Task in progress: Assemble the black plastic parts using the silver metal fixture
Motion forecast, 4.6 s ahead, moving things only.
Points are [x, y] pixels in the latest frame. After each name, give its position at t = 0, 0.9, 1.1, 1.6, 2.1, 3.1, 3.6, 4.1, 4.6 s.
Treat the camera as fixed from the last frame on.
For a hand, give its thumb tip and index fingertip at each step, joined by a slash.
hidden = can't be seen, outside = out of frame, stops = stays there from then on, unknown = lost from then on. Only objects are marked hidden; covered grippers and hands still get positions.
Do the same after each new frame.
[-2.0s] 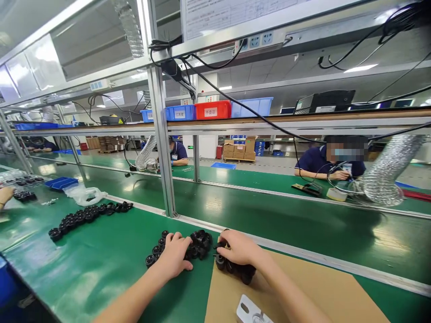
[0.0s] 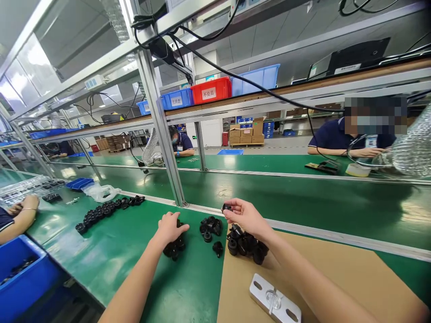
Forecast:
black plastic cap: [227, 208] [228, 207] [229, 208] [219, 216] [217, 219] [214, 222] [215, 223] [216, 224] [216, 227]
left hand: [188, 226]/[182, 214] [200, 245]/[195, 231] [193, 242]/[198, 234] [209, 228]/[204, 219] [209, 229]/[210, 216] [209, 229]/[209, 215] [210, 231]/[210, 220] stops
right hand: [222, 212]/[223, 205] [231, 211]/[224, 202] [234, 212]/[225, 203] [220, 220]/[218, 214] [220, 226]/[214, 216] [216, 227]/[208, 219] [216, 228]/[210, 221] [216, 231]/[214, 227] [221, 232]/[211, 224]

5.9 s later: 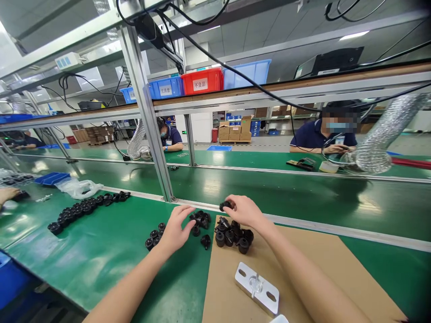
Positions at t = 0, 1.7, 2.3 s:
black plastic cap with stem: [205, 241] [212, 207] [205, 214]
left hand: [194, 221]/[197, 211] [204, 234]/[202, 221] [197, 223]/[197, 211]
right hand: [224, 210]/[224, 208] [211, 202]/[212, 206] [205, 217]/[203, 210]

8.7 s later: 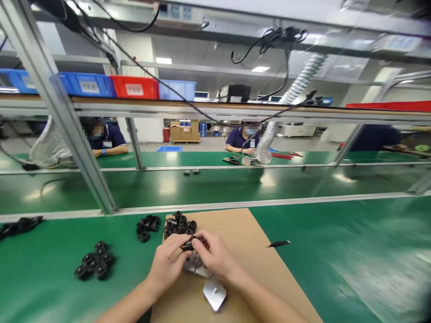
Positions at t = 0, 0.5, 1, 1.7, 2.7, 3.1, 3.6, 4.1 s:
round black plastic housing: [187, 245] [184, 246] [187, 243] [187, 242] [196, 257] [197, 258] [194, 252] [194, 252]
black plastic cap with stem: [193, 242] [192, 244] [193, 242] [194, 240] [197, 252] [197, 254] [195, 248] [195, 248]
left hand: [187, 250]/[191, 240] [184, 250]/[188, 239] [187, 254]/[185, 234] [185, 250]/[180, 250] [189, 271]/[191, 243] [190, 267]/[192, 242] [190, 258]/[189, 243] [191, 261]/[189, 243]
right hand: [193, 243]/[191, 245] [193, 251]/[188, 241] [193, 238]/[190, 239] [196, 240]/[194, 236] [198, 243]/[204, 249] [195, 247]/[201, 251] [197, 255]/[192, 245] [198, 256]/[193, 245]

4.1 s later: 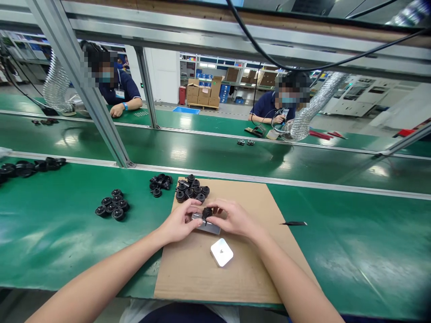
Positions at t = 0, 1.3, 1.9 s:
square silver metal press block: [222, 252] [219, 201] [208, 211]
left hand: [203, 221]/[202, 205] [197, 229]/[203, 208] [199, 230]/[203, 210]
right hand: [211, 218]/[207, 208] [220, 212]/[217, 195] [212, 222]/[205, 209]

